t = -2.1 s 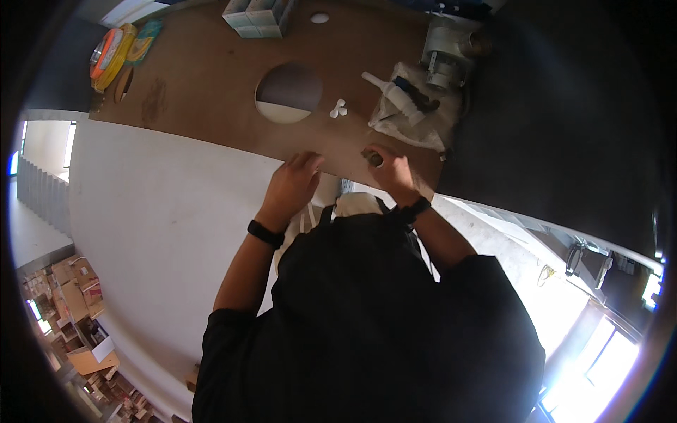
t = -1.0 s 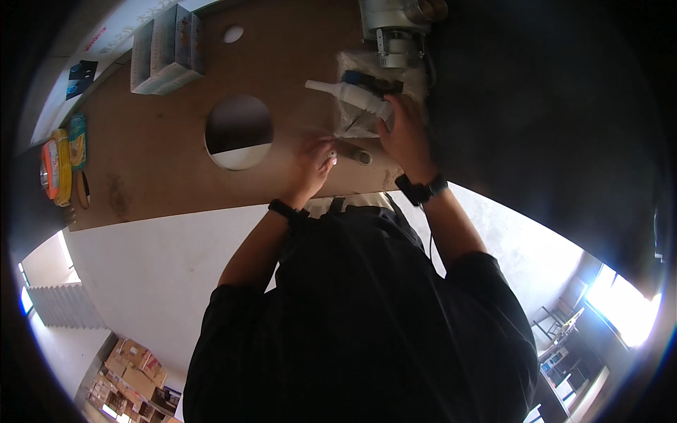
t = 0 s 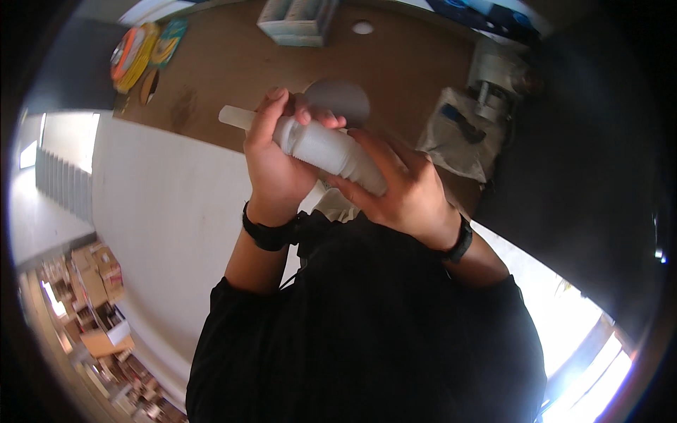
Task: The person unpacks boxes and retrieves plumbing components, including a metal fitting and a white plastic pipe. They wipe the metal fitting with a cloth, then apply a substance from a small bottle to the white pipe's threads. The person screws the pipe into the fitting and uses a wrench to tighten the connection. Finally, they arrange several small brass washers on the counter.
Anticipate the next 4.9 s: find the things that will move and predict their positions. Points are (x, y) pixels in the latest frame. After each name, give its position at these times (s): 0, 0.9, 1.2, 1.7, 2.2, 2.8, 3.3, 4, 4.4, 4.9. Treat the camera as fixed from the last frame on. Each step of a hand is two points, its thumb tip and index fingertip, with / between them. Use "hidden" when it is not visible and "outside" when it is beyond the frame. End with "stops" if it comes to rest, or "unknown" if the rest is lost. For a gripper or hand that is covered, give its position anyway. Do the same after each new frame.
white corrugated plastic pipe: (315, 146) (140, 274) (125, 289) (97, 250) (76, 199) (75, 194) (76, 155) (70, 136) (69, 139) (66, 146)
left hand: (275, 93)/(288, 103) (124, 265)/(122, 265) (114, 276)/(114, 280) (95, 241)/(95, 244) (81, 197)/(79, 196) (79, 188)/(80, 188) (68, 152)/(70, 149) (58, 129)/(59, 130) (58, 126)/(60, 130) (54, 135)/(56, 138)
right hand: (338, 183)/(355, 131) (143, 305)/(123, 264) (124, 322)/(107, 283) (85, 250)/(87, 242) (66, 192)/(74, 194) (65, 198)/(72, 192) (74, 159)/(73, 147) (67, 144)/(68, 132) (65, 147)/(67, 138) (63, 152)/(66, 147)

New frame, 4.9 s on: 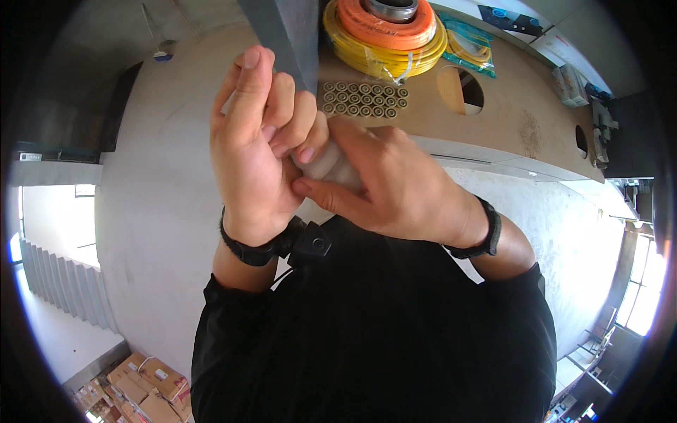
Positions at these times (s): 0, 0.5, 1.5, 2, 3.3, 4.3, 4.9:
white corrugated plastic pipe: (323, 159) (283, 180) (270, 161) (288, 117) (251, 166) (250, 162) (254, 149)
left hand: (252, 48)/(268, 83) (181, 72)/(201, 104) (200, 127)/(221, 91) (288, 160)/(264, 129) (196, 105)/(213, 80) (193, 104)/(221, 90) (142, 99)/(167, 122)
right hand: (306, 191)/(339, 159) (291, 218)/(323, 186) (303, 205)/(299, 161) (312, 151)/(311, 108) (338, 287)/(315, 304) (423, 313)/(367, 311) (382, 184)/(400, 135)

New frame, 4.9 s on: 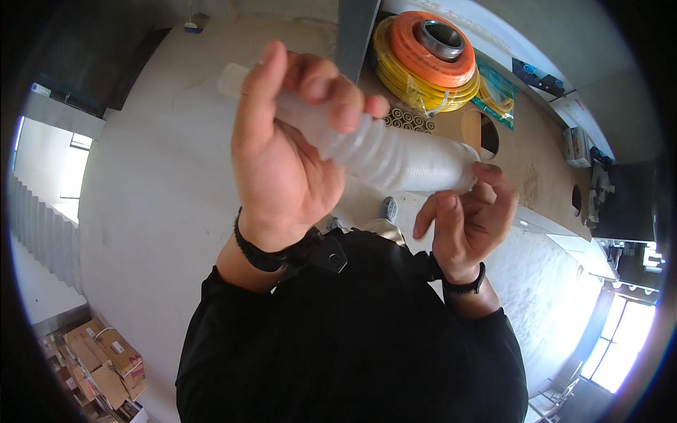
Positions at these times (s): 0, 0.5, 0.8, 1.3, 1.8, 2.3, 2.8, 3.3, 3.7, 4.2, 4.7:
white corrugated plastic pipe: (365, 146) (408, 200) (398, 213) (440, 221) (457, 221) (480, 202) (543, 133) (498, 110) (462, 94) (387, 72) (388, 74)
left hand: (272, 42)/(292, 81) (339, 68)/(348, 135) (349, 99)/(359, 172) (370, 103)/(378, 169) (411, 108)/(394, 173) (441, 113)/(436, 173) (486, 81)/(496, 112) (433, 91)/(435, 93) (434, 111)/(419, 100) (378, 88)/(373, 76) (381, 91)/(361, 65)
right hand: (445, 207)/(470, 170) (492, 329)/(469, 224) (467, 327)/(436, 224) (451, 337)/(427, 215) (522, 334)/(484, 232) (547, 324)/(501, 224) (596, 200)/(550, 156) (453, 146)/(449, 127) (443, 128)/(443, 111) (471, 176)/(471, 172) (473, 214)/(471, 212)

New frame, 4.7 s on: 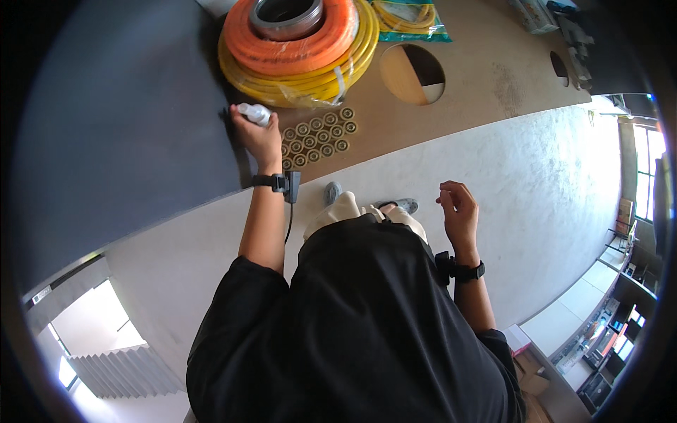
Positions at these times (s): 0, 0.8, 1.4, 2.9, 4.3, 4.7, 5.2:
olive metal fitting: hidden (585, 86) (585, 86) hidden hidden (582, 88) (611, 122)
dark wrench-like tool with blue handle: hidden (582, 60) (582, 60) (582, 60) (581, 121) (570, 178) (559, 176)
left hand: (274, 111)/(234, 104) (526, 127)/(534, 123) (571, 115)/(573, 114) (576, 75)/(574, 73) (579, 126)/(580, 134) (568, 180)/(571, 183) (558, 179)/(558, 181)
right hand: (446, 192)/(443, 188) (542, 191)/(539, 190) (534, 235)/(531, 235) (578, 89)/(575, 85) (575, 89)/(572, 82) (577, 91)/(574, 85) (605, 110)/(604, 119)

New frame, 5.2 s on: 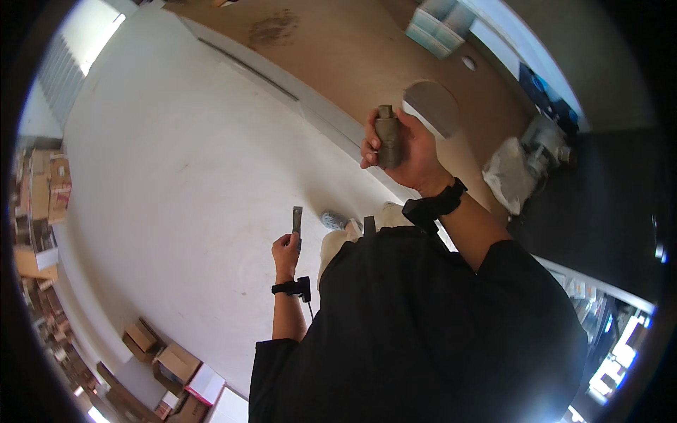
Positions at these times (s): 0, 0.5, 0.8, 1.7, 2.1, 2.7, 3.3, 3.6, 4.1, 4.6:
olive metal fitting: (387, 137) (269, 90) (224, 44) outside outside stops
dark wrench-like tool with blue handle: (296, 227) (264, 247) (237, 238) (156, 142) (132, 84) (139, 23) (144, 6) (155, 8) (186, 28) (185, 34)
left hand: (295, 233)/(299, 241) (265, 251)/(270, 263) (237, 241)/(244, 250) (155, 144)/(155, 156) (129, 89)/(130, 96) (134, 30)/(132, 31) (143, 12)/(142, 10) (153, 12)/(155, 8) (192, 11)/(197, 8) (202, 5)/outside
right hand: (398, 111)/(375, 124) (262, 79)/(263, 87) (220, 38)/(221, 44) outside outside outside outside (164, 8)/(165, 12) (194, 26)/(199, 30) (188, 32)/(195, 37)

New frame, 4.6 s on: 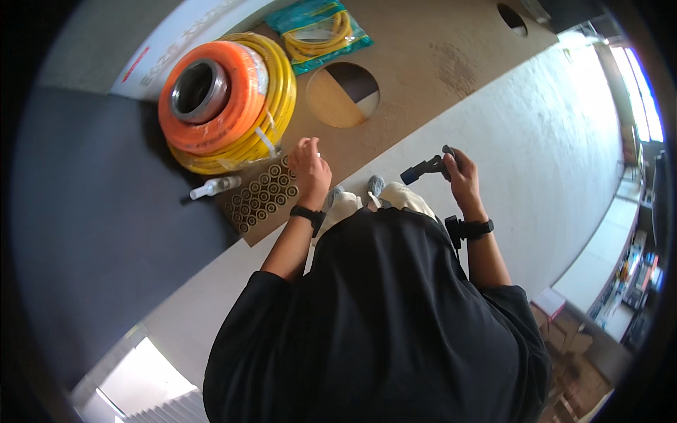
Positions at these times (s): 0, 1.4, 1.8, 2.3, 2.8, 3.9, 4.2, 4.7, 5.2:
dark wrench-like tool with blue handle: (428, 167) (577, 109) (588, 98) (599, 76) (598, 56) (607, 48) (597, 49) (594, 73) (597, 85)
grey-beige cloth: hidden hidden hidden (560, 11) (560, 11) (606, 58) (594, 59) (591, 76) (592, 84)
left hand: (318, 157)/(318, 138) (576, 107)/(572, 116) (588, 99)/(585, 101) (599, 74)/(595, 79) (562, 21)/(560, 16) (610, 53)/(611, 48) unknown
right hand: (447, 155)/(442, 152) (581, 115)/(586, 105) (589, 104)/(593, 98) (601, 78)/(601, 75) (601, 55)/(597, 52) (611, 54)/(604, 44) (600, 54)/(595, 48) (591, 70)/(591, 70) (594, 82)/(594, 82)

